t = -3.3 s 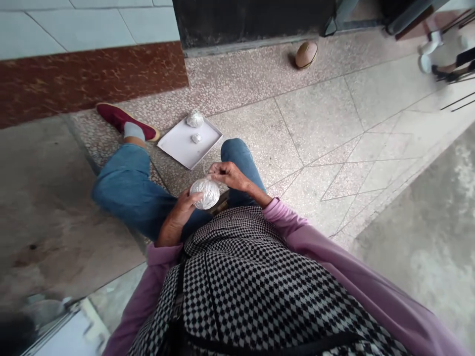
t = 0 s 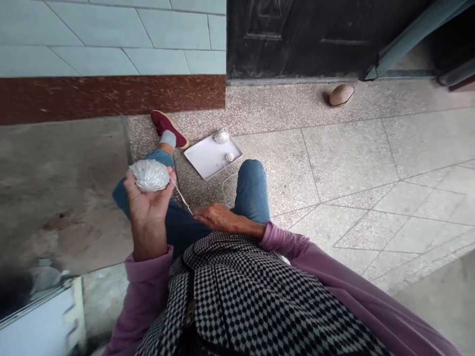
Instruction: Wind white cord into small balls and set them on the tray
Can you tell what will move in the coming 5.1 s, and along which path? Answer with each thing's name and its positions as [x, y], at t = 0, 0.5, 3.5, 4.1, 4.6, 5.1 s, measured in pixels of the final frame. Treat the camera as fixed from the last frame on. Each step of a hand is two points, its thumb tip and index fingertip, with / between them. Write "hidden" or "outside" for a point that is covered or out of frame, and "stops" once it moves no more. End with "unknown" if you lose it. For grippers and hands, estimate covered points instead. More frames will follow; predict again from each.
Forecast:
large ball of white cord: [150, 175] [206, 186] [210, 194] [74, 200] [73, 204] [71, 209]
left hand: [135, 165]/[146, 168] [204, 180]/[206, 174] [206, 189]/[206, 187] [29, 207]/[73, 183] unknown
right hand: [187, 222]/[197, 225] [200, 176]/[211, 182] [198, 167]/[216, 178] [220, 155]/[238, 167] [253, 143]/[264, 153] [266, 153]/[261, 150]

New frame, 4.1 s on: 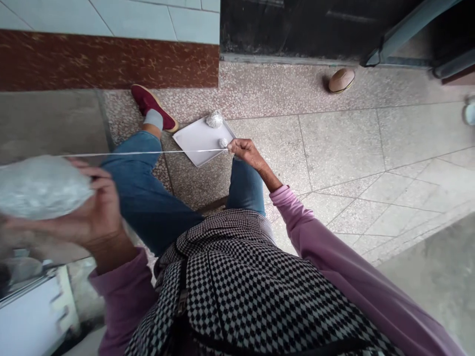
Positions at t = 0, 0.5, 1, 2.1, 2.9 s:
large ball of white cord: [41, 187] [39, 191] [37, 197] [190, 195] [183, 181]
right hand: [214, 141]/[232, 154] [249, 129]/[260, 141] [262, 141]/[256, 137] [187, 143]/[190, 154] [186, 185]/[194, 190]

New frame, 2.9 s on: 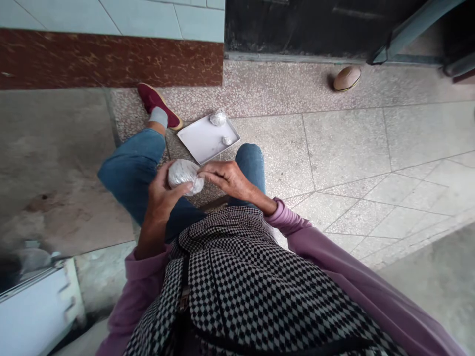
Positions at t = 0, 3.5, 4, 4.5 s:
large ball of white cord: [186, 177] hidden hidden [67, 198]
right hand: [188, 180]/[197, 185] [283, 159]/[280, 160] [298, 91]/[302, 107] [289, 126]/[290, 127]

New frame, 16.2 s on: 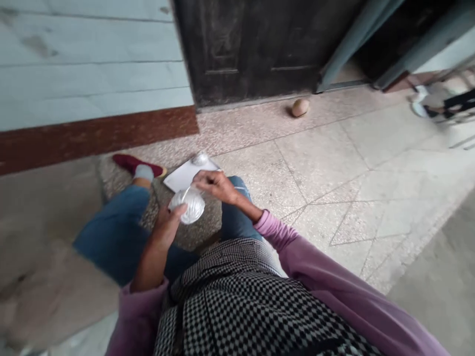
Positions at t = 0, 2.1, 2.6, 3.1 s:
large ball of white cord: [188, 206] [168, 221] [182, 228] [194, 234]
left hand: [192, 202]/[188, 195] [160, 220]/[164, 213] unknown
right hand: [183, 181]/[192, 191] [173, 227]/[193, 233] [186, 231]/[201, 229] [178, 218]/[197, 218]

